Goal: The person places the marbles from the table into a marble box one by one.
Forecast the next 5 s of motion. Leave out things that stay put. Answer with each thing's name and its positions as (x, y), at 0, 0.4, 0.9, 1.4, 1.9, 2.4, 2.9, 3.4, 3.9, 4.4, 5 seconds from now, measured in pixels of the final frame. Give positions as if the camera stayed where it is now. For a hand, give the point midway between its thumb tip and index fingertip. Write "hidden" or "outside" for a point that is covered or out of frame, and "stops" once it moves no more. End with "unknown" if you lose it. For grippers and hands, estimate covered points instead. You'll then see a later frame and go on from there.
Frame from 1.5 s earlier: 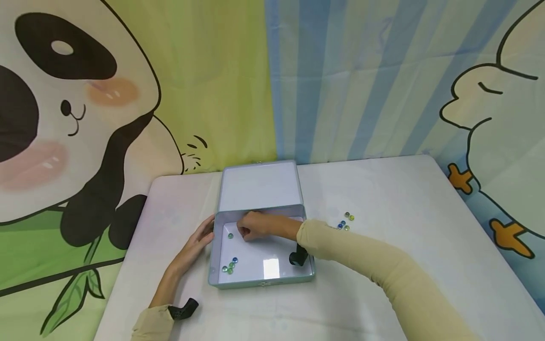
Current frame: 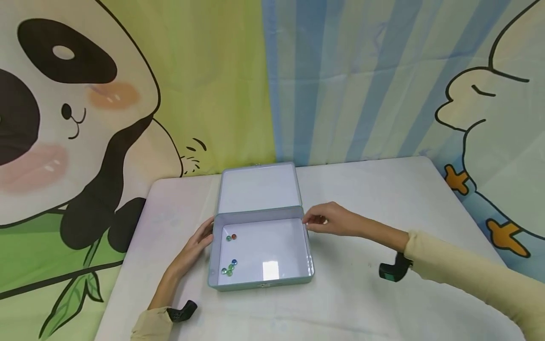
pale green marble: (345, 228) (345, 228) (344, 227) (345, 229) (344, 227) (332, 228) (302, 234) (254, 225) (246, 230) (239, 235) (232, 251)
right hand: (304, 229) (346, 238) (345, 233) (345, 233) (346, 232) (331, 235) (299, 239) (254, 228) (237, 238) (237, 238) (282, 235)

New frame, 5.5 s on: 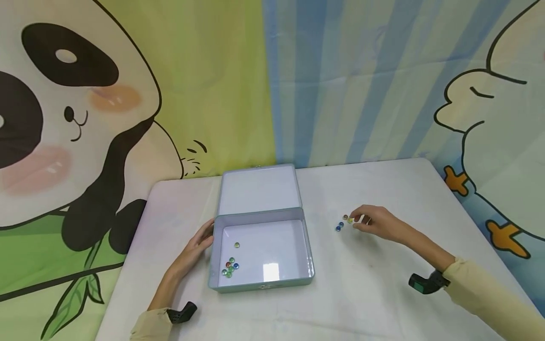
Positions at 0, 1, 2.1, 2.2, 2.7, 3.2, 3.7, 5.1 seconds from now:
yellow marble: (350, 221) (349, 221) (321, 266) (317, 274) (254, 262) (228, 238) (225, 239) (223, 261)
right hand: (353, 225) (349, 224) (321, 270) (315, 279) (253, 269) (225, 242) (223, 245) (327, 251)

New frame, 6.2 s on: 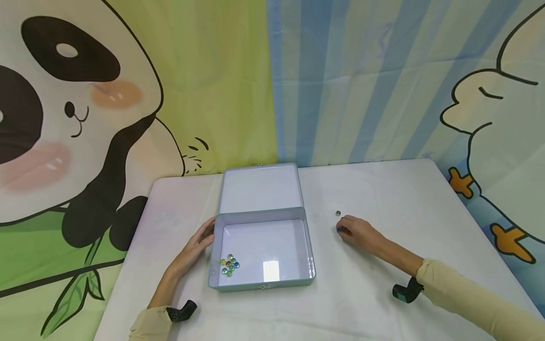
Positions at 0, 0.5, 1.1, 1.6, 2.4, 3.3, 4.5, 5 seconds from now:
dark blue marble: (339, 229) (324, 238) (284, 241) (254, 230) (245, 236) (236, 251) stops
right hand: (337, 233) (323, 244) (283, 244) (252, 233) (244, 238) (290, 277) (343, 226) (342, 223)

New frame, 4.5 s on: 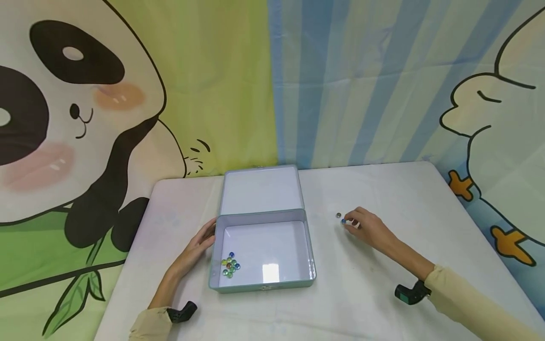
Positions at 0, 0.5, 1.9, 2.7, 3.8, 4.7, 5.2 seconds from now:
light blue marble: (343, 221) (344, 221) (326, 249) (293, 243) hidden (268, 237) (268, 237)
right hand: (343, 227) (342, 225) (325, 253) (291, 247) (265, 240) (308, 268) (337, 270)

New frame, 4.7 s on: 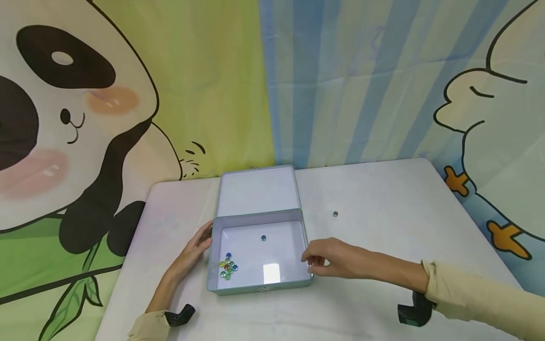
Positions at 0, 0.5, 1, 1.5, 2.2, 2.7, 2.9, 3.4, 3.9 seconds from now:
brownish clear marble: (336, 214) (336, 214) (336, 214) (335, 212) (304, 218) (265, 227) (246, 230) (235, 239) (237, 238)
right hand: (304, 268) (334, 269) (337, 215) (334, 215) (304, 222) (265, 233) (245, 236) (234, 245) (237, 242)

